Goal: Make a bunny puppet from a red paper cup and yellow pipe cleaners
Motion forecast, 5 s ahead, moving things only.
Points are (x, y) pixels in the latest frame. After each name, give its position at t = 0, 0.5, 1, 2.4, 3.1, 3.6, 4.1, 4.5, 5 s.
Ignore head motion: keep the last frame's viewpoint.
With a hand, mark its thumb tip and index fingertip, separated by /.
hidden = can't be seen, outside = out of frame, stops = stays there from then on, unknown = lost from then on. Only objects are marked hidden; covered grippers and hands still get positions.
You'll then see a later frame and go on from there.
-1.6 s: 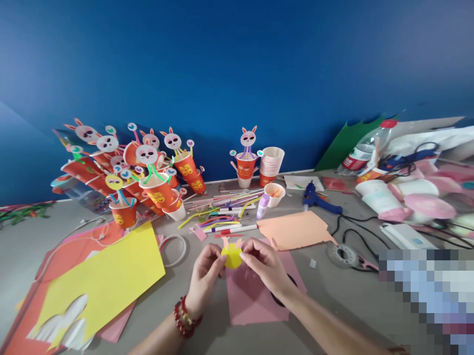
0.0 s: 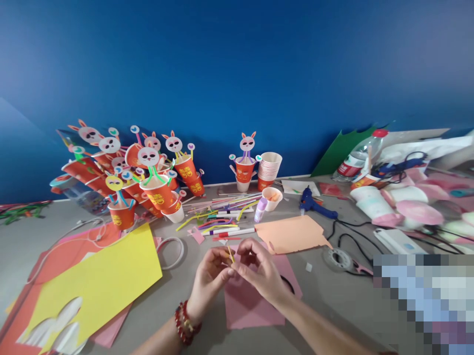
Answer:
yellow paper bunny head: (231, 256) (232, 256) (229, 261) (239, 240) (245, 233) (249, 231) (249, 233) stops
left hand: (232, 268)/(229, 258) (228, 265)/(228, 258) (221, 261)/(225, 259) (225, 253)/(221, 251) (215, 240)/(213, 243) (224, 244)/(219, 245) (224, 248)/(220, 249) (219, 245)/(215, 254) (227, 257)/(226, 251)
right hand: (235, 260)/(239, 258) (234, 265)/(237, 244) (238, 255)/(235, 253) (245, 240)/(248, 243) (253, 233)/(256, 236) (257, 230)/(258, 231) (260, 229)/(260, 232) (252, 238)/(257, 245) (280, 223)/(284, 235)

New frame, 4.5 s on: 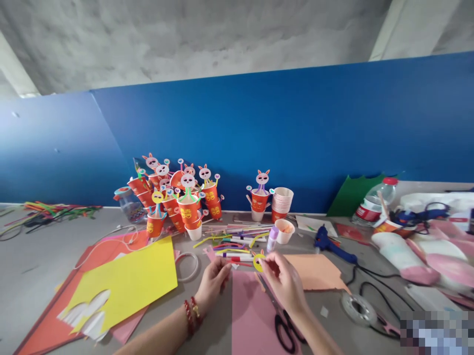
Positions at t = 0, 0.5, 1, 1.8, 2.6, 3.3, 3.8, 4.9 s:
red paper cup: (284, 195) (284, 195) (284, 195) (284, 195) (282, 195) (288, 178) (255, 269) (226, 278)
left hand: (232, 262)/(227, 273) (238, 277)/(238, 271) (234, 332)/(247, 297) (233, 304)/(232, 307) (247, 340)/(252, 297) (244, 337)/(249, 292) (246, 318)/(230, 253) (223, 267)/(228, 256)
right hand: (262, 261)/(267, 269) (288, 246)/(293, 262) (269, 321)/(256, 309) (277, 280)/(269, 278) (287, 197)/(289, 203) (296, 177)/(299, 181) (273, 264)/(272, 278) (293, 315)/(283, 309)

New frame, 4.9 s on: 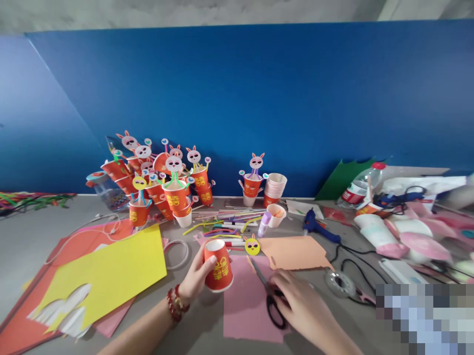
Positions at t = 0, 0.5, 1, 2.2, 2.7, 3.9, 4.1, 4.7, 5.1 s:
red paper cup: (218, 265) (214, 265) (210, 267) (223, 275) (222, 263) (227, 242) (233, 238) stops
black-handled scissors: (270, 291) (291, 302) (265, 271) (262, 271) (252, 275) (264, 293) (270, 292) stops
left hand: (214, 255)/(220, 243) (214, 261)/(218, 243) (215, 263)/(219, 246) (222, 270)/(231, 252) (194, 239)/(219, 242) (222, 235)/(229, 235) (228, 231)/(236, 231) (227, 230)/(242, 234) (227, 229)/(243, 236)
right hand: (281, 293)/(272, 288) (283, 294)/(278, 287) (278, 274)/(262, 259) (249, 261)/(248, 261) (234, 282)/(233, 255) (253, 283)/(243, 274) (254, 277)/(249, 269) (253, 273)/(249, 271) (254, 272)/(249, 273)

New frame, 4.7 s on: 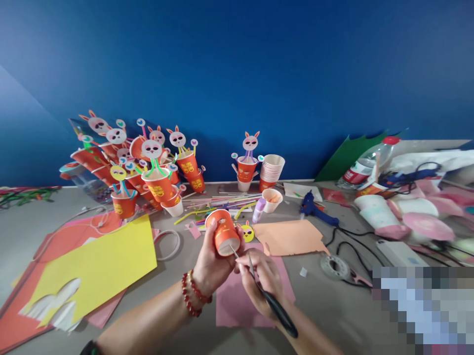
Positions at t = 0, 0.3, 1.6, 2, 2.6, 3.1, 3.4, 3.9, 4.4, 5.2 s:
black-handled scissors: (259, 286) (259, 287) (256, 273) (255, 270) (257, 269) (258, 267) (260, 266) (261, 267) (265, 265) (263, 269)
left hand: (217, 220)/(233, 224) (217, 220)/(234, 227) (225, 225)/(231, 231) (219, 220)/(232, 225) (222, 220)/(237, 226) (228, 222)/(231, 232) (229, 224)/(231, 229) (227, 224)/(233, 228) (229, 229)/(237, 222) (230, 229)/(237, 224)
right hand: (244, 266)/(238, 266) (244, 266)/(238, 268) (245, 250)/(239, 233) (244, 257)/(248, 233) (244, 256)/(251, 228) (248, 252)/(246, 226) (251, 252)/(251, 225) (252, 254)/(255, 226) (258, 250)/(266, 223) (253, 255)/(260, 229)

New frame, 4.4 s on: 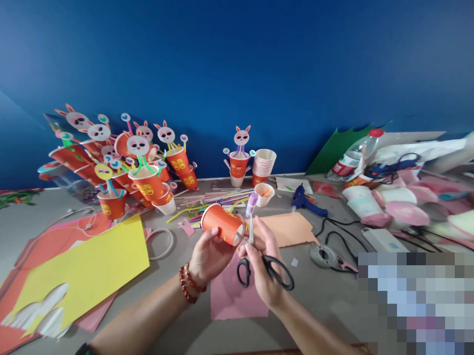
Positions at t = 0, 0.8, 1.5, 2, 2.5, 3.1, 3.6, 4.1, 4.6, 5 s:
black-handled scissors: (256, 258) (255, 263) (255, 262) (254, 262) (251, 252) (252, 257) (246, 265) (248, 259) (248, 257) (245, 262)
left hand: (220, 225)/(228, 218) (221, 225)/(229, 220) (223, 225)/(231, 221) (218, 222)/(228, 215) (218, 221)/(227, 213) (220, 219)/(232, 224) (221, 217)/(233, 225) (215, 216)/(232, 233) (216, 216)/(230, 233) (219, 215)/(227, 228)

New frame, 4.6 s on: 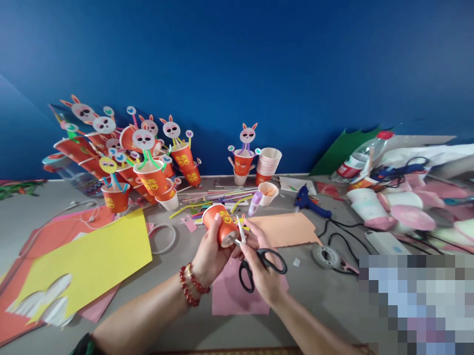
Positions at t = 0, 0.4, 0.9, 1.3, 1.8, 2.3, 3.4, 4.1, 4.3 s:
red paper cup: (222, 225) (221, 225) (222, 227) (218, 222) (221, 255) (224, 253) (209, 253) (221, 255) (219, 259)
black-handled scissors: (252, 255) (250, 260) (259, 265) (264, 258) (254, 262) (251, 260) (256, 250) (252, 267) (240, 270)
left hand: (221, 214)/(234, 231) (223, 212)/(231, 226) (218, 213)/(233, 222) (213, 209)/(225, 215) (227, 271)/(218, 234) (226, 267)/(221, 230) (207, 229)/(214, 237) (212, 231)/(218, 238) (215, 232)/(221, 241)
right hand: (243, 243)/(244, 219) (240, 249)/(233, 228) (249, 252)/(242, 233) (260, 244)/(257, 229) (245, 254)/(237, 246) (239, 251)/(236, 242) (244, 240)/(246, 224) (242, 255)/(243, 244) (232, 262)/(227, 250)

